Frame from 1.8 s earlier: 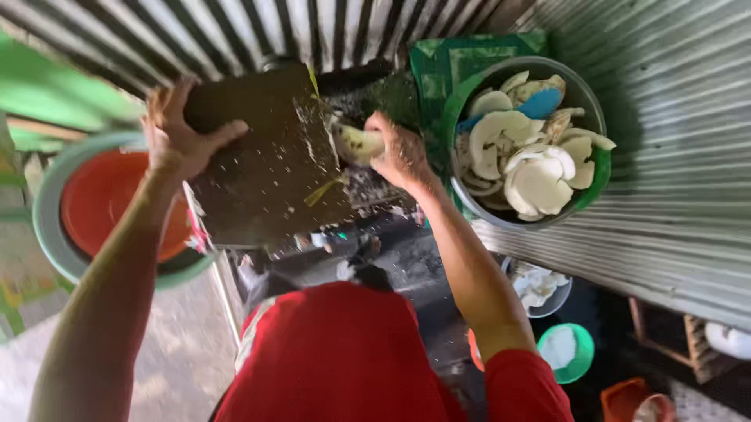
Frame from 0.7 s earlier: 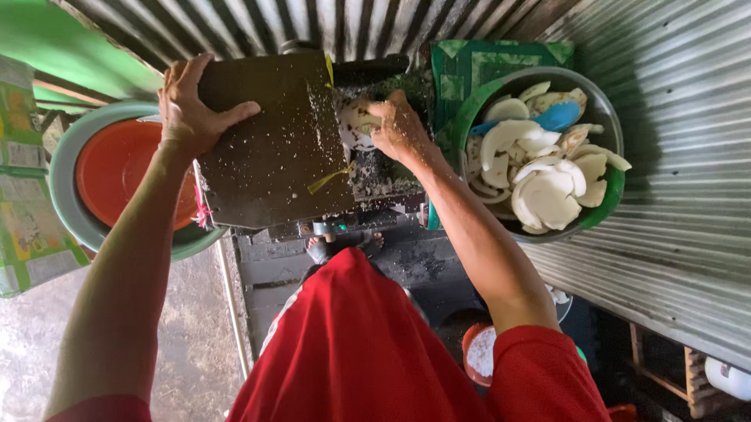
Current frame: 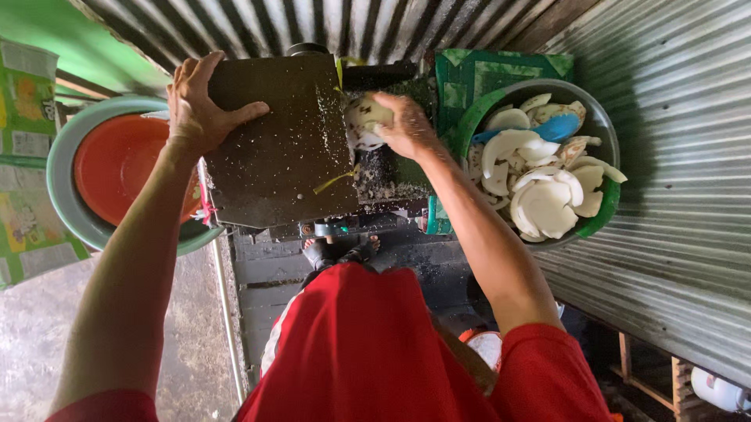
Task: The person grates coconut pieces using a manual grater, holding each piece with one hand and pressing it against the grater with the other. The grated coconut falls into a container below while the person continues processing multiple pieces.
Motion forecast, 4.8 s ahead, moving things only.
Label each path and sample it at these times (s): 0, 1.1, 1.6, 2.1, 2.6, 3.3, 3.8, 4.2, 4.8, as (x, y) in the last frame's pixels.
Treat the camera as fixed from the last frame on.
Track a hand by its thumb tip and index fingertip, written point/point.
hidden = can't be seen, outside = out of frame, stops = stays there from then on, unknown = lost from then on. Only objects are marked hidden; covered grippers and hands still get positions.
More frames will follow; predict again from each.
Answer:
speckled white coconut piece: (367, 122) (368, 147) (374, 148) (369, 121) (365, 119) (373, 140) stops
right hand: (363, 122)/(367, 88) (382, 159)/(375, 135) (387, 153)/(381, 121) (386, 123)/(378, 101) (378, 118)/(365, 104) (394, 152)/(391, 138) (383, 152)/(380, 134) (379, 147)/(381, 133) (388, 139)/(382, 125)

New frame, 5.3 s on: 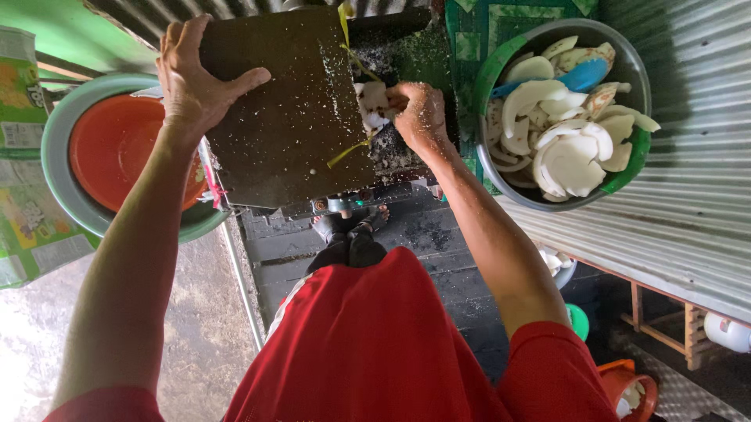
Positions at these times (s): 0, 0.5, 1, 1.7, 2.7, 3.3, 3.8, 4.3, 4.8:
speckled white coconut piece: (373, 104) (368, 106) (356, 99) (352, 103) (355, 96) (354, 99) (351, 100) stops
left hand: (262, 78)/(210, 16) (262, 80)/(210, 25) (247, 74)/(188, 10) (232, 122)/(150, 91) (259, 137)/(168, 107) stops
right hand: (398, 107)/(386, 96) (396, 106)/(382, 94) (382, 99)/(369, 91) (363, 109)/(365, 92) (363, 103)/(366, 88) (356, 100)/(349, 97) (364, 104)/(357, 92) (362, 103)/(352, 96) (358, 101)/(352, 91)

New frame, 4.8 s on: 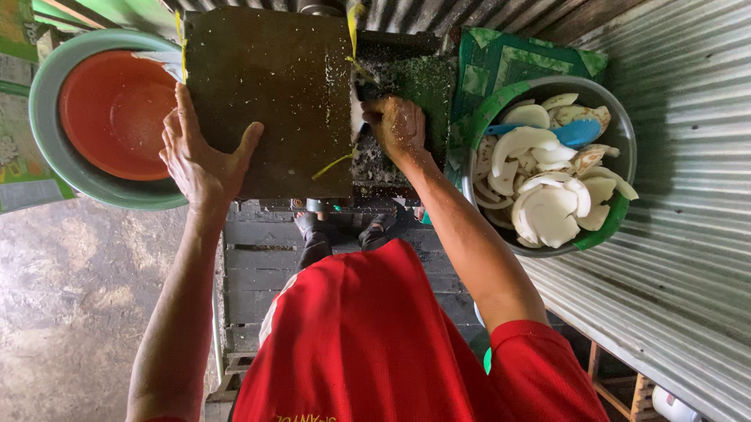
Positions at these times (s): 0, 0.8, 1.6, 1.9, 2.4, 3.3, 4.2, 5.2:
large curved coconut piece: (516, 143) (516, 143) (516, 143) (516, 143) (511, 140) (397, 104) (374, 107) (366, 110)
left hand: (261, 130)/(175, 84) (259, 126)/(173, 81) (240, 129)/(166, 80) (234, 133)/(158, 87) (230, 136)/(159, 89) (250, 122)/(169, 80) stops
right hand: (368, 114)/(364, 103) (368, 109)/(362, 104) (361, 92)/(360, 104) (466, 129)/(462, 118) (472, 166)/(509, 131) (409, 126)/(404, 72) (394, 125)/(380, 91) (393, 130)/(374, 107)

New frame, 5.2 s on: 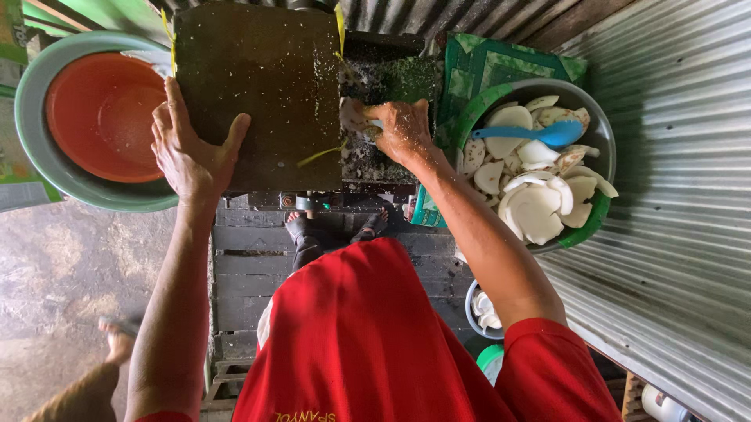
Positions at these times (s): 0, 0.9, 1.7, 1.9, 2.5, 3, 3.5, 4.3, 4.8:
right hand: (383, 135)/(364, 112) (398, 124)/(374, 110) (383, 114)/(387, 112) (385, 115)/(387, 109) (381, 113)/(381, 116) (370, 112)/(358, 108) (373, 119)/(365, 115) stops

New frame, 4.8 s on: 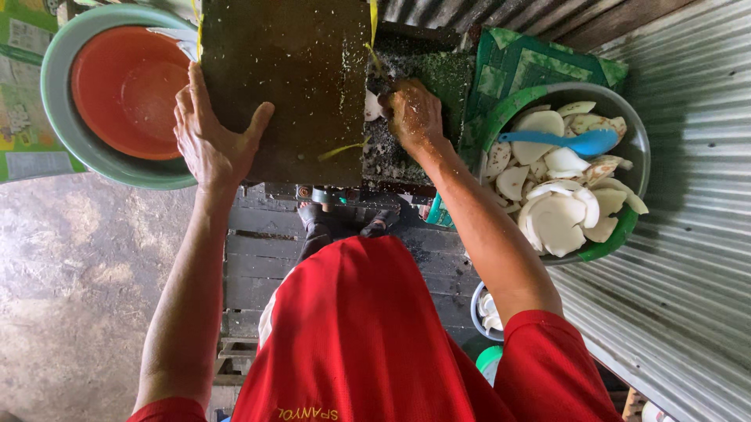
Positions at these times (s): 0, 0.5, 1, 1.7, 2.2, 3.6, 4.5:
small white coconut piece: (512, 183) (512, 183) (512, 183) (512, 183) hidden (433, 98) (385, 115)
left hand: (271, 108)/(189, 61) (270, 108)/(189, 61) (271, 105)/(189, 60) (262, 109)/(182, 60) (237, 117)/(166, 67) (258, 93)/(180, 51) (271, 98)/(193, 57)
right hand: (395, 112)/(385, 103) (383, 106)/(378, 100) (387, 106)/(376, 98) (378, 100)/(376, 103) (470, 121)/(469, 114) (443, 107)/(445, 69) (403, 128)/(393, 104)

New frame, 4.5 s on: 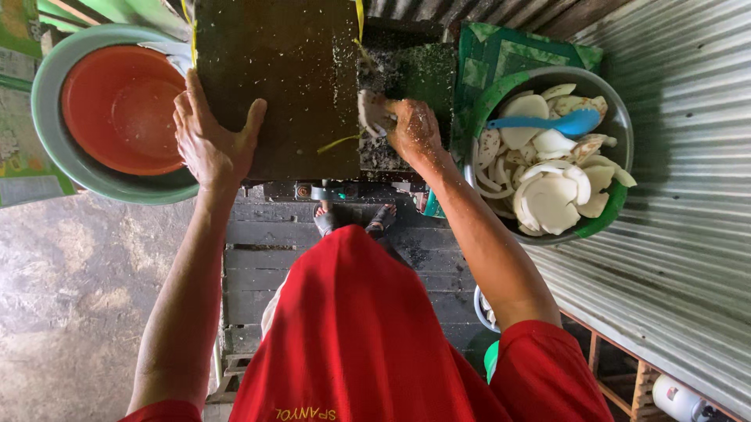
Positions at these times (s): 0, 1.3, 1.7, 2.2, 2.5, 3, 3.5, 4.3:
small white coconut piece: (374, 114) (370, 108) (370, 106) (366, 106) (365, 107) (364, 106) (361, 107) (350, 111)
left hand: (264, 103)/(186, 69) (263, 103)/(181, 68) (263, 103)/(181, 65) (260, 103)/(180, 66) (261, 102)/(182, 67) (261, 101)/(179, 66) (259, 103)/(180, 63) (232, 119)/(166, 73)
right hand: (392, 126)/(380, 104) (364, 101)/(354, 103) (374, 107)/(375, 98) (376, 108)/(371, 101) (383, 108)/(372, 105) (375, 100)/(368, 101) (373, 102)/(368, 101) (354, 82)/(344, 90)

